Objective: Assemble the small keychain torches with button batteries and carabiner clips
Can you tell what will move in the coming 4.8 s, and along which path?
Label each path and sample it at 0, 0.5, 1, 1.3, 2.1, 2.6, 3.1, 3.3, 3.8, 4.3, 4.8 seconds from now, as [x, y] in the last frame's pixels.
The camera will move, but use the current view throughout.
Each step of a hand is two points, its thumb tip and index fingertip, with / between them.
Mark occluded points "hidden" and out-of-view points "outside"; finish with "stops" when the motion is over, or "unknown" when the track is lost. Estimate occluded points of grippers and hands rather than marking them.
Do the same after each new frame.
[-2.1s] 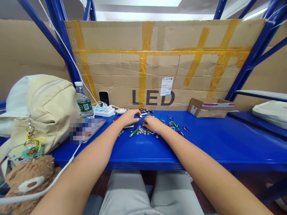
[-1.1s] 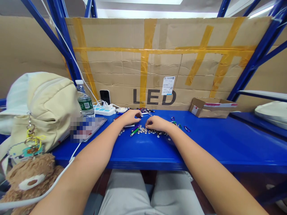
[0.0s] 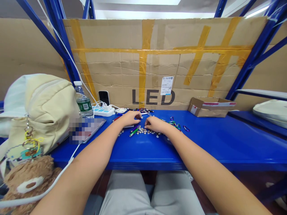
blue keychain torch body: hidden [141, 118] [142, 118] [141, 118] [140, 117] [142, 118] [147, 115] [147, 115] [146, 116] [145, 116] [143, 117]
left hand: [139, 121]/[141, 119] [141, 122]/[143, 120] [141, 121]/[142, 119] [141, 121]/[141, 118] [141, 121]/[140, 119] [143, 121]/[142, 119] [148, 119]/[148, 116] [148, 119]/[148, 116] [146, 120]/[147, 117] [145, 120]/[147, 117] [144, 121]/[146, 118]
right hand: [145, 127]/[145, 129] [145, 118]/[145, 117] [146, 120]/[142, 118] [150, 114]/[147, 114] [164, 131]/[160, 129] [158, 120]/[158, 121] [150, 111]/[147, 112] [149, 112]/[146, 112] [150, 114]/[146, 115] [151, 114]/[149, 115] [156, 127]/[154, 127]

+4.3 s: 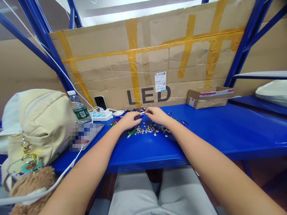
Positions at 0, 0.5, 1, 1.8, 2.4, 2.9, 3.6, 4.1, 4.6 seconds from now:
torch cap with carabiner clip: hidden hidden hidden hidden [148, 115] [149, 112] [146, 113] [143, 115] [142, 113]
left hand: [141, 120]/[143, 116] [140, 121]/[142, 118] [141, 123]/[143, 120] [143, 122]/[146, 121] [145, 120]/[147, 118] [143, 115]/[144, 112] [140, 114]/[140, 113] [143, 121]/[141, 122] [144, 112]/[140, 117]
right hand: [147, 114]/[145, 114] [153, 125]/[151, 126] [150, 122]/[151, 123] [149, 121]/[142, 114] [149, 120]/[144, 112] [149, 113]/[147, 111] [147, 119]/[145, 113] [141, 123]/[137, 113] [141, 118]/[141, 118]

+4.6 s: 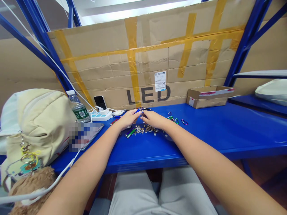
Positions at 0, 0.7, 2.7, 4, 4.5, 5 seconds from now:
right hand: [141, 117]/[141, 118] [145, 115]/[146, 118] [140, 112]/[140, 106] [106, 106]/[102, 108] unknown

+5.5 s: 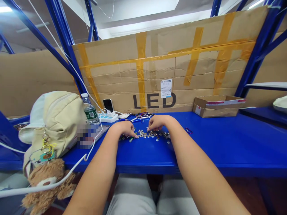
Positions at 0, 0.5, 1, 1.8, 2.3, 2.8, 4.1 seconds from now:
left hand: [138, 138]/[132, 135] [137, 136]/[134, 136] [137, 120]/[138, 117] [142, 125]/[143, 122] [143, 124]/[144, 121] [141, 121]/[143, 118] [138, 123]/[140, 120]
right hand: [148, 131]/[152, 130] [149, 134]/[148, 131] [147, 126]/[148, 126] [143, 116]/[144, 118] [143, 117]/[144, 117] [143, 116]/[144, 115] [144, 130]/[141, 130]

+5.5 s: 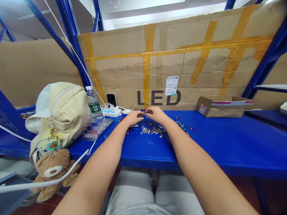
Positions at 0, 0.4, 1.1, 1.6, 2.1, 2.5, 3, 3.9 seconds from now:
right hand: [147, 114]/[145, 114] [147, 115]/[143, 115] [145, 127]/[144, 127] [147, 120]/[146, 120] [148, 115]/[144, 114] [144, 125]/[143, 125] [144, 128]/[144, 129] [146, 114]/[145, 115]

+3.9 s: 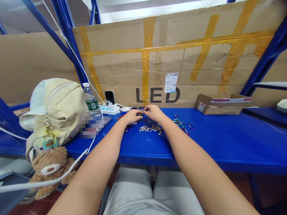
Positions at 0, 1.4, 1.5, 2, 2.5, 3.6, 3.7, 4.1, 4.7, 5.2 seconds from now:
green keychain torch body: [141, 113] [141, 114] [141, 114] [141, 114] [145, 113] [145, 109] [146, 109] [147, 108] [151, 107] hidden
torch cap with carabiner clip: hidden hidden hidden [164, 128] [152, 111] [149, 108] [149, 108] [149, 108] [154, 107] hidden
left hand: [142, 117]/[144, 115] [143, 117]/[144, 114] [143, 117]/[144, 114] [143, 117]/[144, 115] [146, 117]/[148, 116] [147, 111]/[149, 110] [147, 110]/[149, 111] [147, 109]/[149, 109] [146, 108]/[147, 107] [145, 106]/[147, 110]
right hand: [145, 112]/[144, 112] [160, 118]/[161, 118] [164, 120]/[166, 119] [164, 129]/[168, 127] [152, 111]/[154, 114] [149, 105]/[151, 111] [148, 103]/[150, 110] [149, 102]/[149, 110] [154, 102]/[155, 110] [166, 120]/[168, 119]

